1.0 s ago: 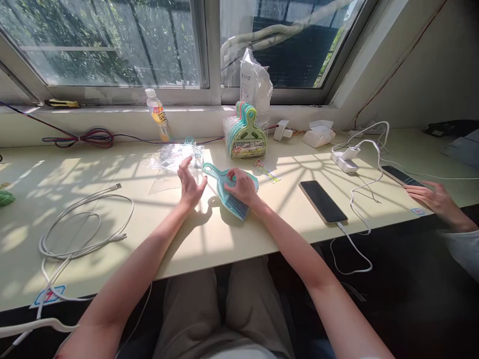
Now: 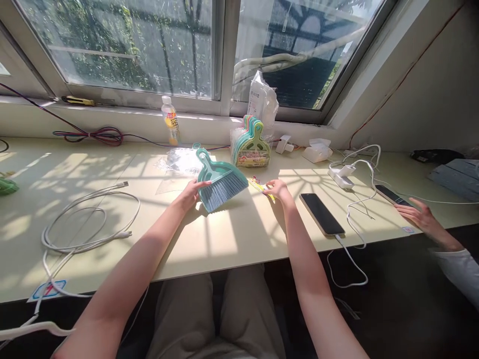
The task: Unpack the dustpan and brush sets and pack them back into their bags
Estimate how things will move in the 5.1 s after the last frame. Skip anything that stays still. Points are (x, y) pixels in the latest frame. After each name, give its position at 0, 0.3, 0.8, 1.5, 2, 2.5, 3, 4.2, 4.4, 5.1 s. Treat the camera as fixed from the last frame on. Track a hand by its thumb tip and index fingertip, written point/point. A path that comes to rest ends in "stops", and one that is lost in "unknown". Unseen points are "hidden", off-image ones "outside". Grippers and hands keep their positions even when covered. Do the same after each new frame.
colorful paper label: (260, 187) (254, 193) (246, 181) (228, 198) (226, 194) (224, 187) (228, 184) (232, 184) (230, 189) (228, 191)
left hand: (213, 183)/(211, 179) (217, 186)/(213, 183) (218, 188)/(216, 181) (221, 198)/(222, 183) (221, 195)/(221, 182) (219, 189)/(217, 177) (212, 186)/(216, 179) (195, 183)/(196, 185) (191, 184)/(189, 174) (184, 182)/(184, 172)

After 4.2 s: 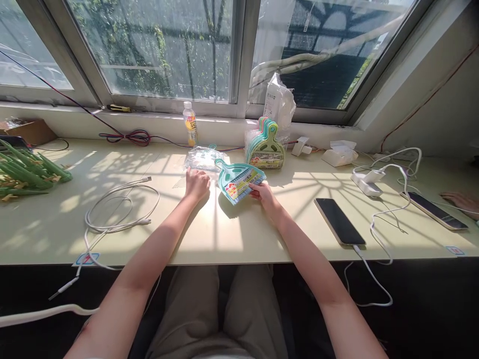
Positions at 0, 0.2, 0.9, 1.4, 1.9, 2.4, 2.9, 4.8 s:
teal dustpan and brush set: (239, 181) (236, 185) (234, 186) (234, 187) (233, 188) (226, 187) (232, 177) (239, 169)
colorful paper label: (242, 183) (240, 188) (239, 189) (238, 191) (239, 191) (231, 190) (236, 184) (242, 180)
clear plastic bag: (191, 177) (191, 177) (185, 178) (185, 172) (191, 174) (203, 161) (208, 154) (237, 164)
left hand: (209, 181)/(210, 183) (205, 181)/(203, 172) (199, 179)/(200, 170) (190, 181)/(192, 183) (198, 179)/(198, 181) (205, 169)/(209, 170) (203, 160)/(206, 159) unknown
right hand: (246, 185)/(248, 184) (244, 187)/(246, 187) (244, 188)/(245, 188) (243, 189)/(245, 189) (243, 189)/(244, 189) (235, 187)/(239, 187) (240, 184)/(243, 184) (244, 182)/(249, 177)

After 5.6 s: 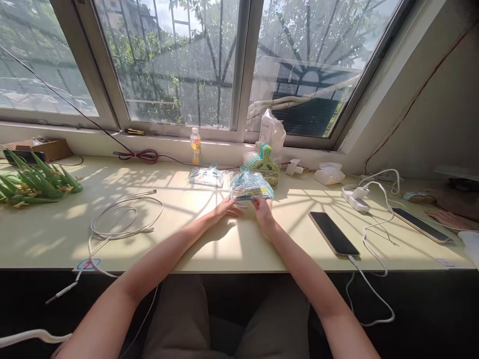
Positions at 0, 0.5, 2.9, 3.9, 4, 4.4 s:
teal dustpan and brush set: (250, 186) (242, 184) (238, 191) (211, 179) (208, 175) (205, 171)
colorful paper label: (251, 192) (243, 191) (237, 200) (214, 189) (210, 186) (207, 182)
clear plastic bag: (250, 184) (242, 186) (238, 193) (211, 181) (207, 176) (205, 173)
left hand: (239, 197)/(242, 197) (235, 194)/(234, 190) (229, 202)/(227, 191) unknown

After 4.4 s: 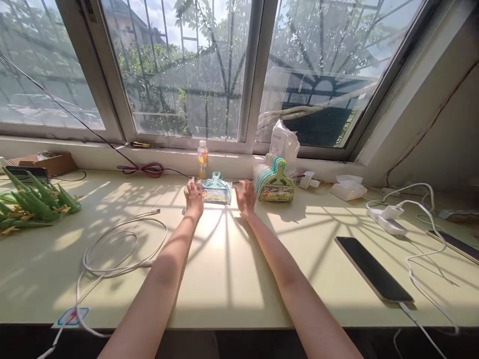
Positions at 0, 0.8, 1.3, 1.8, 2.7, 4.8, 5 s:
green dustpan: (277, 185) (264, 190) (233, 200) (228, 196) (229, 203) (233, 220) (242, 233)
green brush with gray bristles: (277, 187) (264, 192) (233, 201) (229, 196) (230, 204) (285, 209) (296, 229)
colorful paper label: (276, 195) (264, 201) (236, 215) (237, 205) (240, 217) hidden (336, 227)
clear plastic bag: (277, 189) (264, 197) (234, 206) (232, 198) (222, 197) (197, 210) (197, 210)
left hand: (203, 192)/(203, 182) (223, 179)/(226, 183) (218, 203)/(221, 203) (214, 196)/(217, 193) unknown
right hand: (238, 185)/(240, 183) (284, 196)/(281, 199) (255, 201)/(258, 201) (244, 208)/(244, 217) (245, 209)/(248, 204) (276, 197)/(282, 204) (289, 218)/(292, 220)

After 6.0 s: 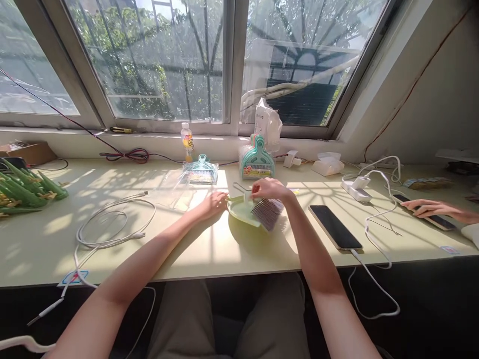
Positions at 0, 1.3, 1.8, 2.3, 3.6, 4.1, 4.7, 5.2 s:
green dustpan: (245, 213) (236, 212) (228, 193) (220, 188) hidden (218, 185) (212, 179) (224, 181)
green brush with gray bristles: (264, 207) (240, 209) (230, 193) (222, 189) hidden (221, 185) (216, 179) (227, 182)
colorful paper label: (294, 190) (294, 190) (282, 191) (241, 195) hidden (220, 187) (210, 182) (225, 186)
left hand: (225, 205)/(230, 197) (224, 191)/(226, 181) (220, 190)/(221, 190) (209, 184)/(212, 183) unknown
right hand: (250, 197)/(254, 196) (230, 197)/(233, 197) (267, 188)/(271, 186) (241, 200)/(239, 199) (234, 199)/(209, 187) unknown

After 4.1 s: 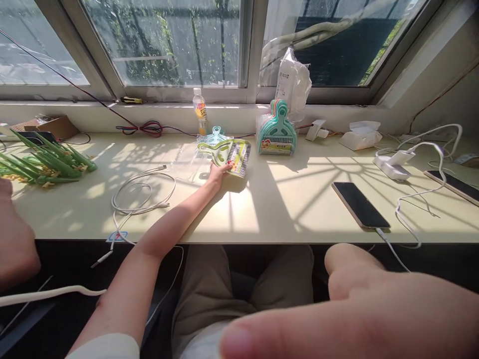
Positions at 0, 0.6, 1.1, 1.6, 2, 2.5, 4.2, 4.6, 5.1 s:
green dustpan: (231, 157) (226, 150) (238, 152) (239, 152) (238, 151) (242, 150) (242, 148) (245, 148) (245, 145)
green brush with gray bristles: (234, 158) (230, 150) (242, 153) (243, 153) (242, 152) (244, 151) (244, 149) stops
colorful paper label: (237, 158) (232, 152) (245, 156) (247, 156) (246, 155) (248, 154) (248, 152) (252, 152) (252, 151)
clear plastic bag: (191, 163) (191, 163) (191, 163) (191, 163) (191, 163) (191, 163) (220, 123) (240, 136) (246, 142)
left hand: (231, 164)/(223, 153) (234, 160)/(219, 148) (244, 165)/(231, 146) (242, 162)/(230, 146) (240, 161)/(229, 146) (225, 147)/(222, 145) (220, 141)/(222, 139) (242, 159)/(244, 158) (246, 164)/(246, 161)

